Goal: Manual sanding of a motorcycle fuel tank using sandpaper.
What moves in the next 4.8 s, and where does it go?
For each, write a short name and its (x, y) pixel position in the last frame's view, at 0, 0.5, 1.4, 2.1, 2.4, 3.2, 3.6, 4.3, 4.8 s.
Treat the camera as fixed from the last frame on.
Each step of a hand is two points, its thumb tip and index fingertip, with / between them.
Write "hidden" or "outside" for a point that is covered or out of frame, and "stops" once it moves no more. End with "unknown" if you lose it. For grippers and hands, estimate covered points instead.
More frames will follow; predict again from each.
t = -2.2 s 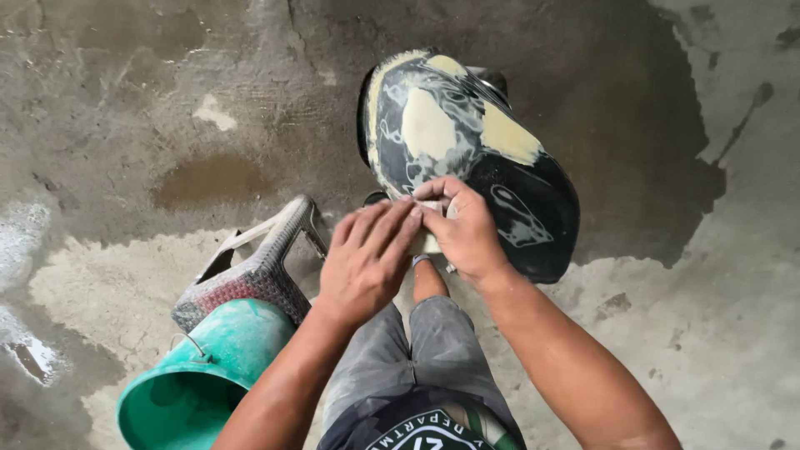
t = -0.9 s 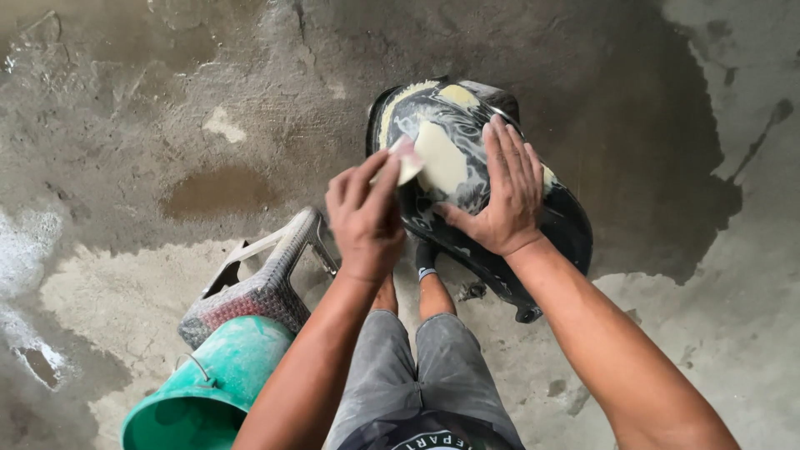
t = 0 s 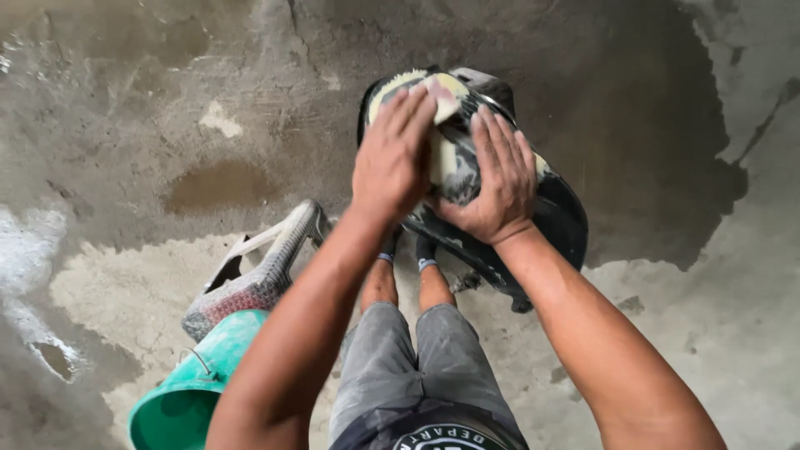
folded piece of sandpaper: (434, 100) (420, 149) (419, 135) (420, 135) (418, 152) (414, 154) (409, 172) (408, 116) (412, 173)
left hand: (422, 153)/(430, 107) (408, 193)/(412, 152) (424, 161)/(417, 119) (426, 162)/(415, 123) (421, 181)/(412, 142) (420, 186)/(410, 151) (417, 200)/(409, 165) (411, 155)/(399, 117) (422, 199)/(407, 165)
right hand: (427, 194)/(478, 116) (425, 196)/(479, 113) (424, 195)/(475, 112) (427, 195)/(479, 111) (428, 192)/(479, 109) (424, 192)/(480, 108) (439, 182)/(479, 108) (450, 174)/(475, 113) (448, 173)/(478, 107)

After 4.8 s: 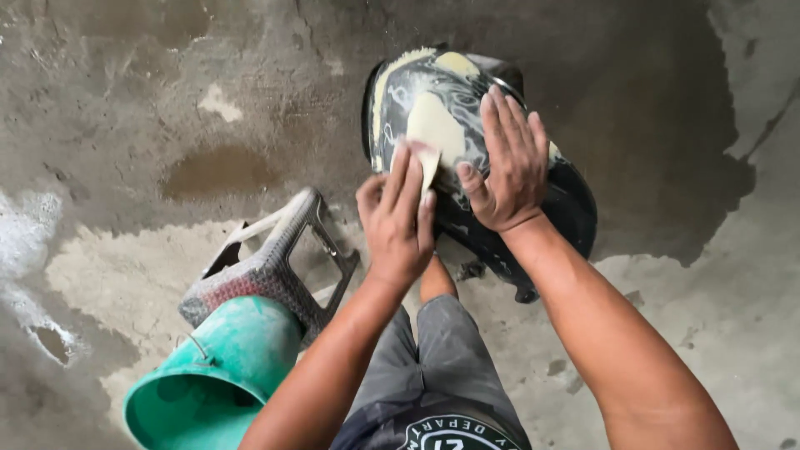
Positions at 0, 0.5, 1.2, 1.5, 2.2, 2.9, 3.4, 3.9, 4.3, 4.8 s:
folded piece of sandpaper: (421, 164) (424, 137) (426, 175) (427, 138) (432, 91) (418, 160) (429, 94) (412, 102) (426, 95) (426, 152)
left hand: (430, 191)/(416, 156) (427, 165)/(414, 126) (430, 205)/(419, 170) (430, 173)/(417, 134) (434, 125)/(426, 84) (424, 191)/(411, 154) (429, 133)/(415, 87) (414, 135)/(403, 96) (429, 133)/(420, 93) (430, 180)/(421, 143)
right hand: (458, 165)/(490, 98) (452, 174)/(478, 100) (442, 193)/(467, 106) (442, 192)/(469, 106) (438, 192)/(467, 108) (438, 191)/(466, 104) (436, 193)/(465, 109) (435, 192)/(463, 105) stops

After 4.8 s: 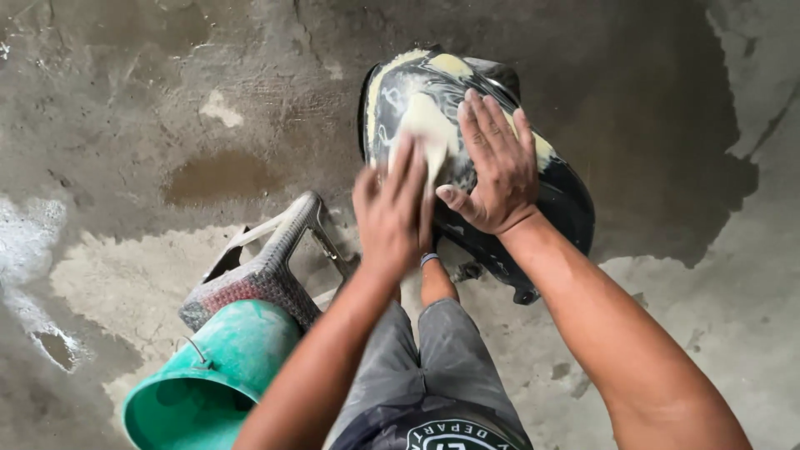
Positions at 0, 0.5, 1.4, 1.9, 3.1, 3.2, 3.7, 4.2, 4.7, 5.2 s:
folded piece of sandpaper: (425, 154) (430, 173) (427, 130) (362, 220) (445, 106) (445, 115) (461, 171) (432, 97) (461, 134) (442, 112)
left hand: (430, 182)/(419, 144) (433, 203)/(424, 167) (430, 160)/(415, 115) (366, 251)/(361, 225) (442, 178)/(452, 124) (441, 164)/(440, 117) (444, 206)/(453, 167) (430, 151)/(442, 104) (440, 181)/(457, 140) (431, 164)/(453, 114)
right hand: (438, 190)/(466, 103) (439, 191)/(468, 102) (438, 193)/(465, 103) (413, 192)/(455, 102) (454, 204)/(506, 123) (455, 205)/(505, 124) (463, 201)/(503, 124) (458, 205)/(500, 125) (464, 199)/(502, 123) (469, 206)/(506, 130)

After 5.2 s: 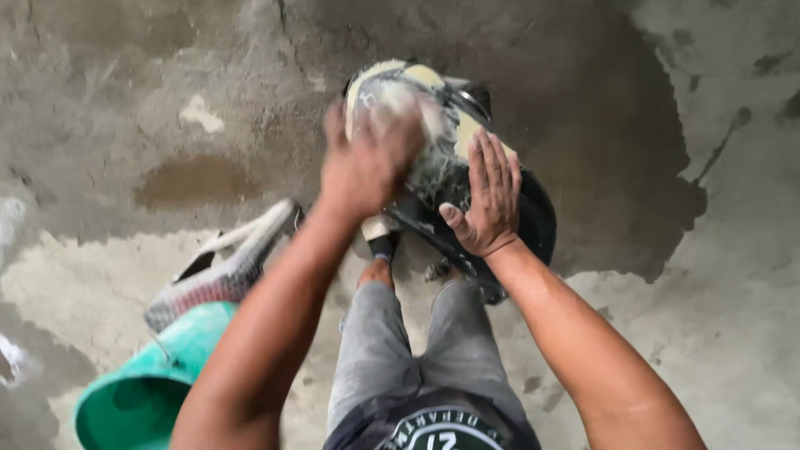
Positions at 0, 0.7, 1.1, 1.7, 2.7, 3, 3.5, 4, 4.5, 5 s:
folded piece of sandpaper: (419, 117) (415, 141) (420, 150) (389, 101) (389, 149) (403, 186) (377, 139) (375, 113) (414, 171) (397, 225)
black motorcycle fuel tank with cream filler patches: (450, 175) (426, 174) (426, 174) (429, 174) (427, 174) (426, 175) (429, 178) stops
left hand: (406, 166)/(429, 119) (416, 178)/(412, 145) (422, 189)/(421, 156) (399, 153)/(394, 111) (403, 182)/(387, 155) (416, 210)/(397, 185) (394, 169)/(369, 142) (401, 160)/(384, 131) (428, 206)/(414, 178) (404, 258)/(385, 233)
right hand: (442, 207)/(476, 138) (418, 185)/(440, 98) (421, 189)/(439, 99) (421, 192)/(443, 102) (418, 194)/(437, 106) (417, 193)/(435, 106) (418, 195)/(432, 111) (417, 193)/(435, 105) (419, 190)/(438, 105) (412, 174)/(426, 106)

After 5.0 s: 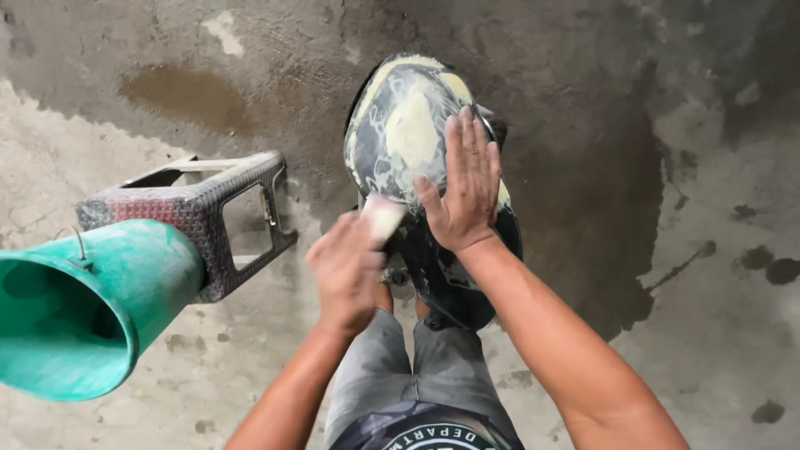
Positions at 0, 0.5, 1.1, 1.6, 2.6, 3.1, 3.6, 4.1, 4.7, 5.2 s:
folded piece of sandpaper: (381, 219) (308, 204) (386, 163) (390, 165) (381, 143) (390, 157) (387, 93) (389, 115) (393, 148) (406, 95)
left hand: (375, 253)/(368, 222) (298, 218)/(293, 191) (400, 203)/(395, 169) (407, 200)/(400, 169) (400, 185)/(390, 154) (421, 202)/(395, 159) (433, 139)/(390, 89) (440, 178)/(396, 123) (445, 202)/(397, 144) (445, 147)/(409, 88)
right hand: (418, 177)/(457, 120) (386, 211)/(391, 155) (423, 176)/(455, 115) (423, 178)/(459, 116) (420, 178)/(448, 119) (424, 175)/(451, 120) (427, 173)/(448, 123) (432, 170)/(443, 122) (429, 175)/(442, 123) (427, 182)/(442, 130)

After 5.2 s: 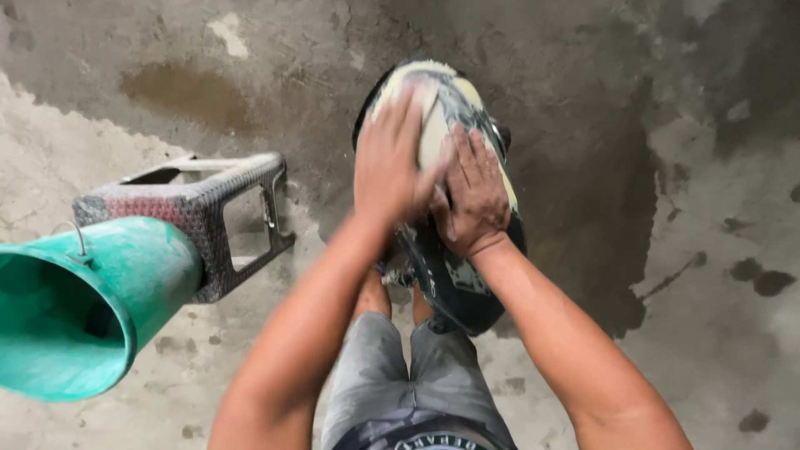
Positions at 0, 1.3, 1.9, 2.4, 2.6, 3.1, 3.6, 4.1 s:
folded piece of sandpaper: (415, 103) (407, 119) (386, 210) (386, 220) (385, 223) (420, 237) (432, 136) (436, 168)
left hand: (452, 155)/(417, 96) (443, 166)/(410, 107) (416, 238)/(383, 202) (410, 244)/(380, 202) (404, 252)/(376, 209) (395, 261)/(390, 229) (394, 145)/(378, 114) (399, 145)/(380, 113)
right hand: (433, 190)/(449, 139) (434, 192)/(447, 141) (369, 159)/(371, 138) (397, 200)/(388, 160) (434, 189)/(436, 156) (423, 255)/(432, 221) (444, 165)/(435, 129) (443, 184)/(436, 149)

